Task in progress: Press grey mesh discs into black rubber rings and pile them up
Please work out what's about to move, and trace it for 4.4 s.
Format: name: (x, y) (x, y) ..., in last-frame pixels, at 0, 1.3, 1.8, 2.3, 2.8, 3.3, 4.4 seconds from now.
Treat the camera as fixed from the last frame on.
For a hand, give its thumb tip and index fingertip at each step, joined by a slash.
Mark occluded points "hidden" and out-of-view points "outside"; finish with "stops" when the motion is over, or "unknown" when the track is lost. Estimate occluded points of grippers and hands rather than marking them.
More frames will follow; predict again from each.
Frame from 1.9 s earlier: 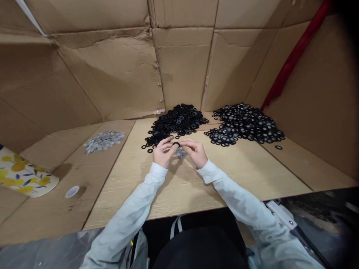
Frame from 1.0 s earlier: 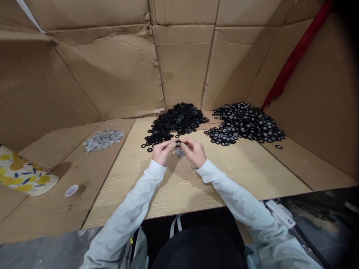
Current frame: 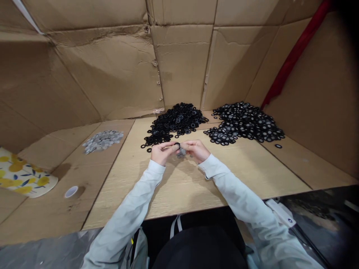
left hand: (179, 147)/(178, 143) (176, 146)/(177, 144) (177, 146)/(176, 144) (176, 144)/(177, 143) (176, 146)/(179, 148) (161, 146)/(160, 141) (163, 144)/(163, 143)
right hand: (181, 146)/(179, 147) (181, 145)/(179, 147) (179, 145)/(178, 147) (179, 145)/(178, 146) (180, 147)/(177, 147) (208, 132)/(207, 131) (184, 151)/(182, 146)

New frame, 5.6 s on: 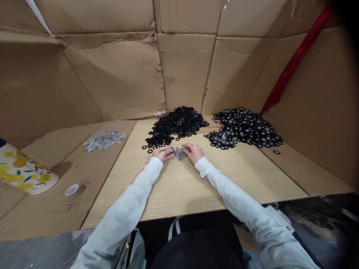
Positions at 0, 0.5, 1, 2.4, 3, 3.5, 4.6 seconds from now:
black rubber ring: (172, 150) (174, 151) (179, 150) (182, 150) (181, 152) (182, 153) (183, 150)
left hand: (173, 151)/(173, 148) (175, 152)/(176, 149) (182, 155)/(181, 149) (184, 151)/(181, 151) (180, 151)/(181, 151) (183, 151)/(181, 153) (187, 153)/(183, 153)
right hand: (184, 150)/(181, 147) (182, 153)/(180, 151) (181, 152)/(181, 152) (181, 149)/(182, 150) (181, 152)/(182, 154) (180, 156)/(183, 157) (182, 149)/(184, 150)

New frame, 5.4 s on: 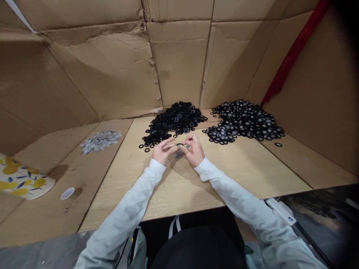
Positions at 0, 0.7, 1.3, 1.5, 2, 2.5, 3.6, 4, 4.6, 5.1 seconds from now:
left hand: (180, 148)/(177, 141) (181, 149)/(176, 145) (182, 156)/(179, 145) (182, 155)/(180, 146) (179, 148)/(178, 143) (179, 150)/(178, 145) (179, 149)/(177, 143) (179, 149)/(176, 142) (178, 149)/(172, 147) (178, 148)/(174, 146)

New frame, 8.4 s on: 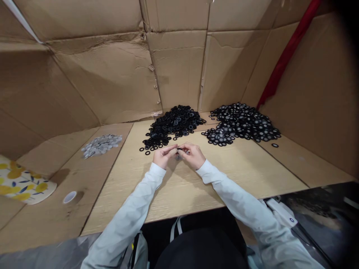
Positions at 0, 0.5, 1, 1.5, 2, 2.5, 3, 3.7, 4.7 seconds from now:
right hand: (179, 151)/(178, 151) (180, 150)/(178, 151) (182, 150)/(179, 150) (181, 150)/(179, 151) (181, 150)/(179, 149) (182, 149)/(180, 147) (184, 145)/(180, 148) (181, 152)/(180, 152) (181, 151)/(180, 151)

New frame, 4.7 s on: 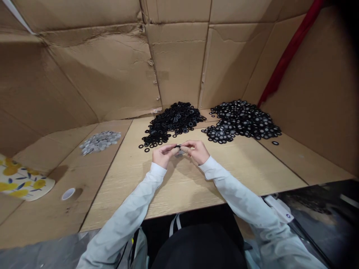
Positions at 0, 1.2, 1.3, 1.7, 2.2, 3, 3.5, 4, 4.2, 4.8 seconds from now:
black rubber ring: (146, 150) (146, 150) (146, 150) hidden hidden (164, 148) (171, 148) (175, 146) stops
left hand: (180, 149)/(177, 145) (177, 147)/(181, 149) (179, 148)/(181, 149) (158, 148)/(159, 144) (149, 152)/(151, 149) (166, 146)/(165, 145) (174, 147)/(171, 145) (177, 145)/(175, 143) (176, 144)/(175, 143) (179, 147)/(177, 143)
right hand: (181, 148)/(180, 148) (180, 150)/(178, 148) (182, 151)/(178, 149) (210, 131)/(209, 129) (220, 136)/(220, 132) (179, 151)/(176, 150) (179, 147)/(176, 146) (178, 146)/(179, 145) stops

